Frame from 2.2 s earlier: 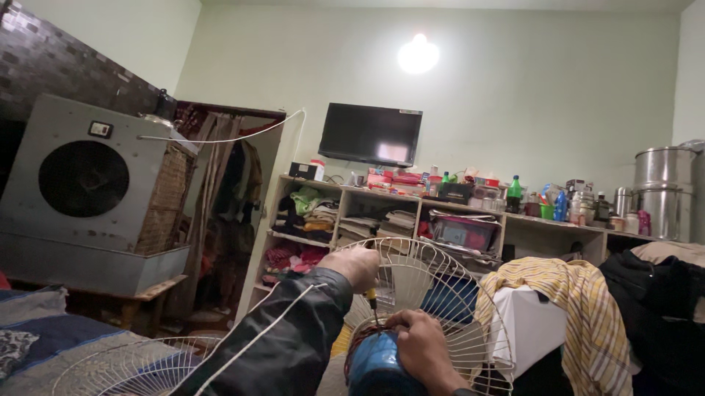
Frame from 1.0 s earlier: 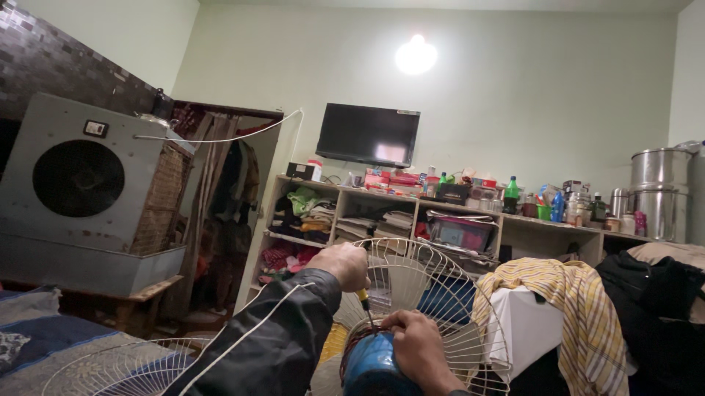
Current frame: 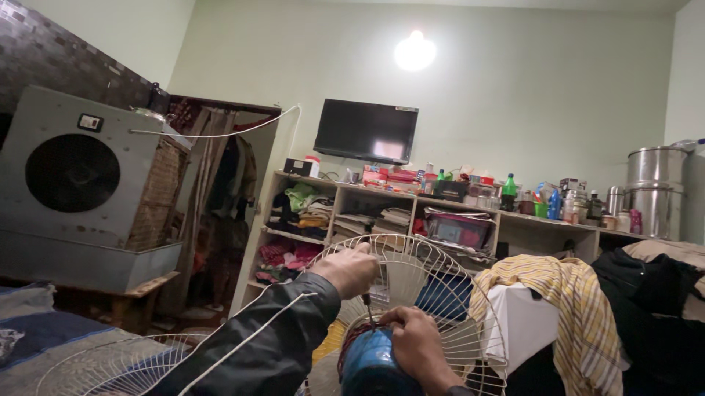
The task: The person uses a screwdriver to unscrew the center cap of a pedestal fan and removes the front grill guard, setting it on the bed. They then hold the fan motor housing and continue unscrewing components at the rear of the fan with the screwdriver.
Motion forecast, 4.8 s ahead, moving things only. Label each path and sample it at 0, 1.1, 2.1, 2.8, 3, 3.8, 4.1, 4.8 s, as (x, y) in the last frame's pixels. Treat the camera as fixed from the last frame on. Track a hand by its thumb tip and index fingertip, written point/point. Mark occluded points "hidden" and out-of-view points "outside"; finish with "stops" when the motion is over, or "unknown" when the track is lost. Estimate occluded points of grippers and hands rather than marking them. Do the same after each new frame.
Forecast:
left hand: (364, 289)/(368, 280) (366, 294)/(369, 281) (365, 291)/(361, 287) (370, 292)/(373, 288) (365, 297)/(373, 293) (367, 288)/(367, 284) (381, 274)/(381, 276) (360, 283)/(360, 279)

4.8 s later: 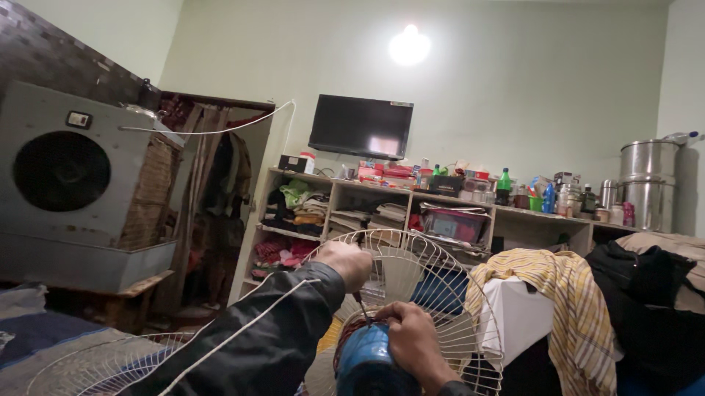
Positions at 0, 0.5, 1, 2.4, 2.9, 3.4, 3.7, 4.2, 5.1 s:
left hand: (357, 279)/(357, 275) (374, 293)/(368, 292) (368, 279)/(368, 273) (372, 275)/(368, 272) (379, 271)/(378, 271) (372, 268)/(368, 268) (379, 268)/(376, 271) (377, 271)/(371, 272) (383, 272)/(380, 272)

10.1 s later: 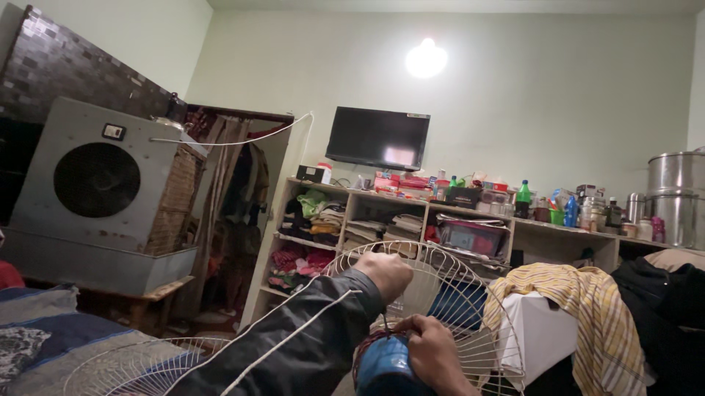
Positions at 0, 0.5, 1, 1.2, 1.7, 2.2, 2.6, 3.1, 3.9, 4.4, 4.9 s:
left hand: (396, 283)/(396, 283) (410, 280)/(409, 282) (415, 271)/(415, 272) (408, 271)/(407, 271) (411, 279)/(408, 282) (403, 280)/(399, 283) (394, 284)/(395, 283) (396, 283)/(398, 281) (395, 283)/(397, 280) (406, 286)/(407, 285) (391, 295)/(397, 282)
right hand: (410, 332)/(399, 328) (410, 331)/(400, 329) (410, 331)/(399, 328) (411, 330)/(401, 328) (410, 331)/(401, 328) (410, 332)/(399, 329) (408, 330)/(398, 329) (407, 330)/(398, 328) (410, 331)/(401, 327) (387, 328)/(390, 325) (381, 316)/(385, 307)

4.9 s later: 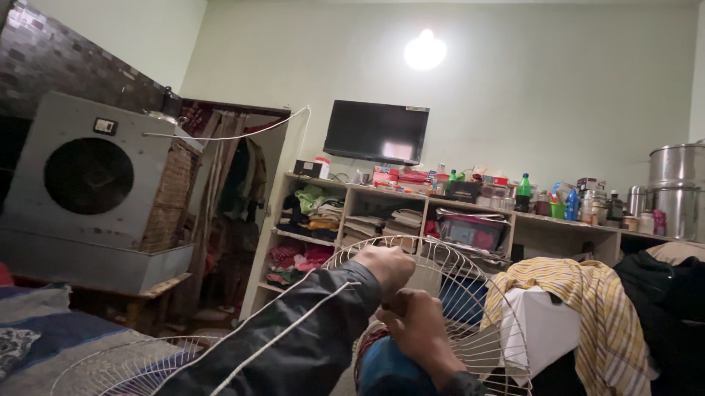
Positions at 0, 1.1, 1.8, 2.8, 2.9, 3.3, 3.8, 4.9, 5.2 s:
left hand: (393, 291)/(398, 279) (396, 262)/(387, 249) (406, 248)/(404, 252) (399, 257)/(399, 254) (401, 259)/(400, 255) (409, 253)/(408, 251) (406, 263)/(404, 260) (408, 268)/(396, 261) (417, 266)/(403, 259)
right hand: (382, 313)/(387, 304) (392, 313)/(398, 308) (393, 311)/(399, 309) (394, 314)/(397, 308) (393, 314)/(396, 307) (396, 316)/(398, 313) (394, 314)/(396, 310) (395, 318)/(395, 313) (396, 321)/(394, 314)

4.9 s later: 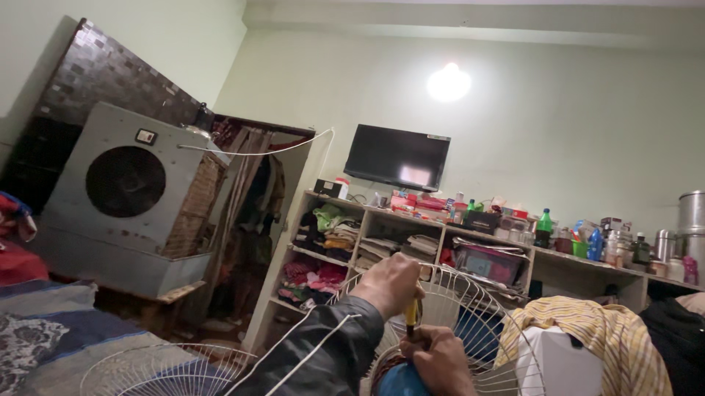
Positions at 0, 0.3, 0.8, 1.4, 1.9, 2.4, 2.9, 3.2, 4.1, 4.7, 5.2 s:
yellow-handled screwdriver: (411, 312) (414, 314) (415, 312) (413, 310) (411, 308) (410, 309) (407, 309) (413, 313) (411, 311) (463, 303) (440, 305)
left hand: (424, 295)/(411, 287) (432, 294)/(419, 286) (430, 297)/(420, 283) (423, 292)/(417, 275) (418, 288)/(418, 279) (422, 289)/(414, 277) (418, 288)/(413, 276) (426, 283)/(423, 281) (418, 277)/(415, 277) (426, 295)/(409, 291) (406, 356)/(407, 350)
right hand: (407, 345)/(407, 340) (408, 348)/(406, 341) (405, 348)/(406, 344) (404, 349)/(406, 343) (404, 349)/(404, 343) (403, 350)/(402, 345) (397, 340)/(402, 334) (407, 329)/(412, 323) (409, 330)/(406, 329) (438, 324)/(435, 335) (429, 330)/(431, 338)

